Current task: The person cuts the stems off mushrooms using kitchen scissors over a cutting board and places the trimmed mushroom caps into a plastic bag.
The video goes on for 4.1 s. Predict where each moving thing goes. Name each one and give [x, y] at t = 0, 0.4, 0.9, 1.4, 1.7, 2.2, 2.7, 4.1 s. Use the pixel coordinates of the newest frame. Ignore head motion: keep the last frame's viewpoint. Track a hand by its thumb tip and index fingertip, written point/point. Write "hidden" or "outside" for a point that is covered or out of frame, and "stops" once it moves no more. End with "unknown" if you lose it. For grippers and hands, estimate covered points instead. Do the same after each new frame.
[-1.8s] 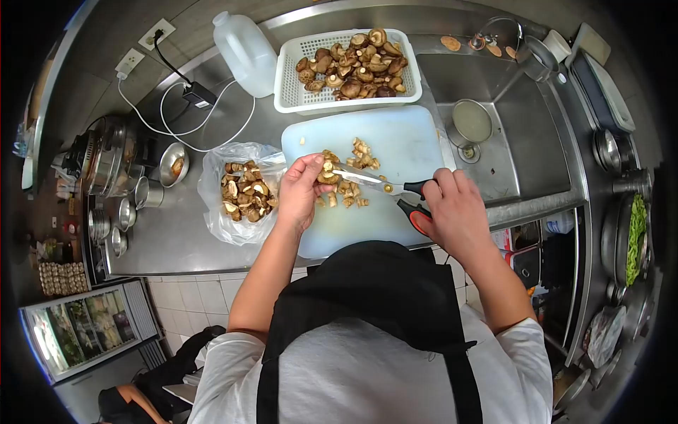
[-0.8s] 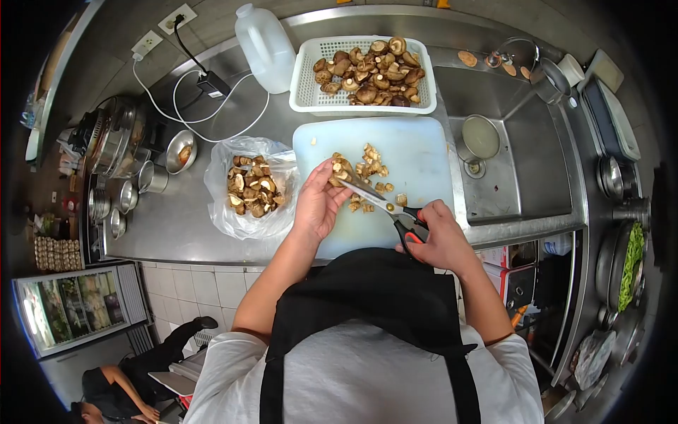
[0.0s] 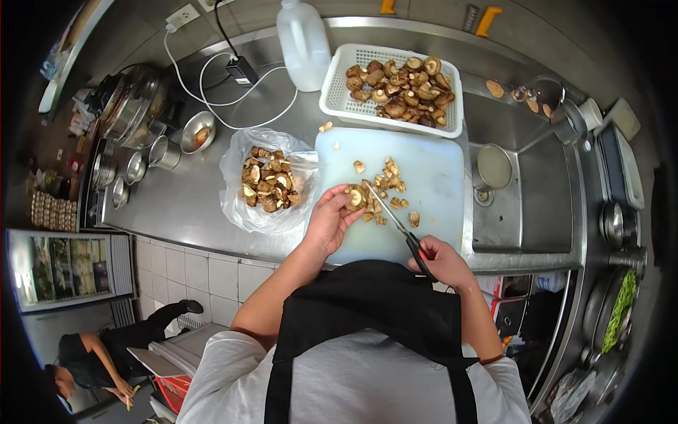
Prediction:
kitchen scissors with black and red handles: [403, 229] [364, 218] [324, 218] [296, 216] [302, 212] [305, 215] [301, 215] [457, 216]
brown shiitake mushroom: [355, 197] [290, 176] [272, 195] [259, 194] [248, 194] [262, 193] [259, 194] hidden
left hand: [348, 196]/[349, 187] [289, 176]/[284, 171] [272, 195]/[266, 190] [257, 191]/[254, 187] [247, 197]/[246, 184] [258, 194]/[252, 186] [258, 193]/[254, 189] [325, 111]/[318, 106]
right hand: [406, 263]/[419, 259] [373, 255]/[383, 242] [332, 247]/[349, 240] [299, 230]/[320, 236] [311, 239]/[326, 236] [314, 246]/[329, 238] [310, 234]/[332, 240] [451, 255]/[463, 249]

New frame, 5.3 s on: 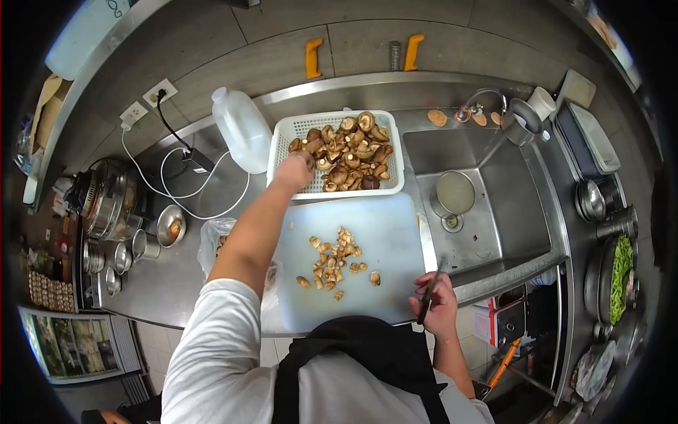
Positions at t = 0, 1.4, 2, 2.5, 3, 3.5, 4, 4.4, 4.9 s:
kitchen scissors with black and red handles: [431, 286] [375, 273] [378, 276] [380, 280] [381, 283] [360, 286] [357, 294] [376, 284] [353, 287]
brown shiitake mushroom: hidden [320, 241] [318, 249] [324, 252] [311, 249] [313, 252] [312, 257] [301, 260] [264, 271]
left hand: [308, 169]/[308, 165] [311, 238]/[307, 232] [310, 240]/[312, 237] [315, 240]/[326, 237] [301, 235]/[315, 238] [302, 248]/[312, 233] [303, 257]/[303, 236] [287, 260]/[292, 248] [262, 274]/[256, 259]
right hand: [408, 299]/[422, 284] [402, 302]/[418, 283] [404, 303]/[418, 288] [410, 306]/[425, 291] [411, 308]/[421, 290] [369, 321]/[386, 299] [365, 314]/[370, 319] [384, 311]/[402, 303] [367, 319]/[376, 303]

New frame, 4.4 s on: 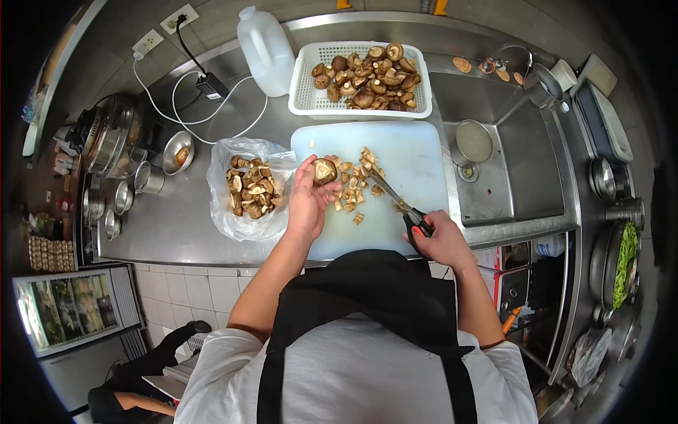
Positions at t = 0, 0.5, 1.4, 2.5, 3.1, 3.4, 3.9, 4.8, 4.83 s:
kitchen scissors with black and red handles: [402, 205] [380, 203] [285, 208] [290, 211] [278, 213] [323, 209] [428, 194] [387, 187] [387, 188]
brown shiitake mushroom: [324, 171] [282, 180] [241, 190] [239, 189] [238, 194] hidden hidden hidden hidden
brown shiitake mushroom: [334, 92] [334, 92] [334, 92] [334, 92] [334, 92] [334, 92] [332, 104] [328, 138] [327, 140]
left hand: [309, 168]/[315, 158] [280, 182]/[274, 169] [243, 189]/[238, 189] [237, 192]/[230, 187] [238, 193]/[236, 190] [236, 191]/[233, 189] [341, 90]/[333, 79] [317, 140]/[313, 132] [318, 142]/[313, 133]
right hand: [410, 234]/[427, 229] [393, 240]/[403, 222] [293, 236]/[314, 226] [301, 239]/[315, 228] [284, 230]/[303, 232] [335, 233]/[349, 225] [414, 242]/[419, 225] [399, 231]/[422, 203] [400, 231]/[423, 203]

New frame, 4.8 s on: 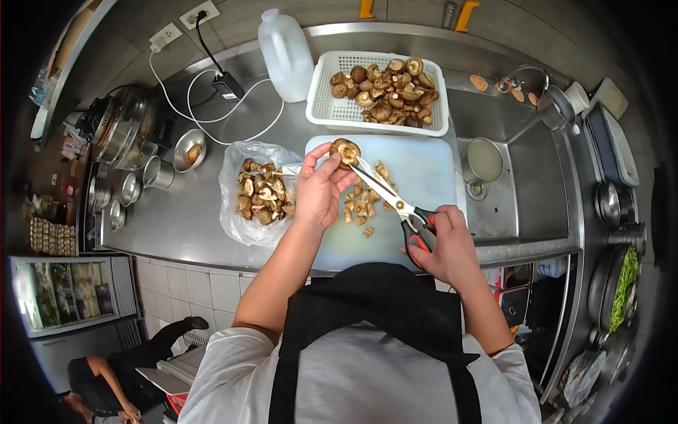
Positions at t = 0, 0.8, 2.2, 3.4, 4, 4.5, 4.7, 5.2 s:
kitchen scissors with black and red handles: [400, 206] [403, 213] [402, 211] [392, 227] [407, 220] [378, 225] [325, 224] [296, 230]
brown shiitake mushroom: [344, 153] [352, 165] [346, 177] [349, 185] [336, 188] [287, 187] [270, 191] [247, 205]
left hand: [336, 155]/[331, 146] [345, 165]/[347, 152] [342, 162]/[353, 163] [335, 167]/[355, 173] [332, 187]/[335, 174] [286, 192]/[281, 180] [265, 197]/[258, 190] [241, 205]/[235, 204]
right hand: [410, 250]/[435, 224] [422, 248]/[439, 231] [428, 246]/[444, 231] [403, 248]/[404, 261] [406, 249]/[423, 250] [388, 265]/[404, 242] [338, 259]/[358, 248] [304, 257]/[320, 248]

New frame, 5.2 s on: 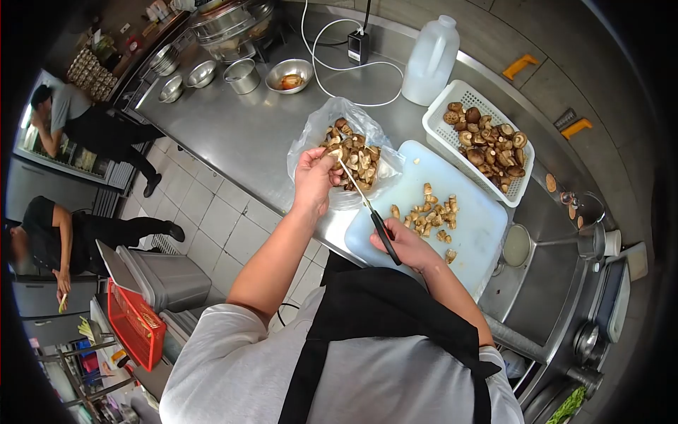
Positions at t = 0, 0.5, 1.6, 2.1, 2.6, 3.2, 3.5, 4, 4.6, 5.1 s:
kitchen scissors with black and red handles: [371, 209] [374, 204] [371, 205] [366, 201] [391, 211] [491, 302] [490, 304] [484, 285] [477, 290] [470, 273]
left hand: [333, 156]/[325, 150] [345, 164]/[341, 157] [336, 156]/[334, 151] [339, 161]/[334, 157] [345, 155]/[343, 146] [509, 187]/[509, 177] [498, 186]/[498, 180] [502, 177]/[510, 175] [519, 179]/[517, 176] [496, 176]/[507, 184]
right hand: [368, 238]/[378, 238] [369, 229]/[377, 232] [368, 238]/[381, 236] [360, 228]/[377, 231] [387, 244]/[399, 246] [455, 310]/[468, 303] [457, 310]/[469, 307] [454, 298]/[464, 293] [452, 302]/[460, 300] [450, 295]/[459, 295]

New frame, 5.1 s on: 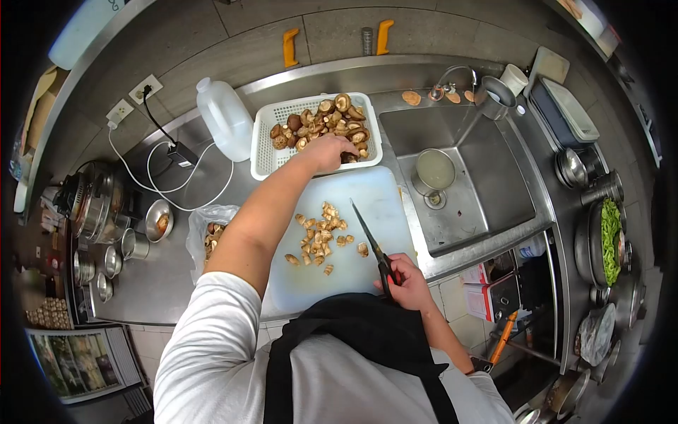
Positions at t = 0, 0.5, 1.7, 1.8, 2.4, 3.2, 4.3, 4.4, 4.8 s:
kitchen scissors with black and red handles: [378, 253] [386, 252] [377, 246] [377, 245] [370, 246] [368, 253] [361, 259] stops
small dark shiitake mushroom: [349, 156] [352, 151] [322, 209] [322, 210] [321, 221] [319, 226] [312, 231] [315, 230] [319, 228]
left hand: [338, 156]/[355, 151] [349, 162]/[353, 155] [314, 209]/[312, 202] [313, 210]/[311, 203] [314, 213]/[313, 211] [313, 215]/[316, 216] [305, 226]/[311, 220] [309, 228]/[312, 220] [318, 229]/[317, 218]
right hand: [379, 284]/[386, 278] [378, 283]/[387, 279] [398, 277]/[412, 258] [398, 276]/[411, 257] [394, 273]/[405, 256] [388, 282]/[400, 260] [374, 290]/[387, 272] [370, 295]/[382, 279] [363, 285]/[369, 286]

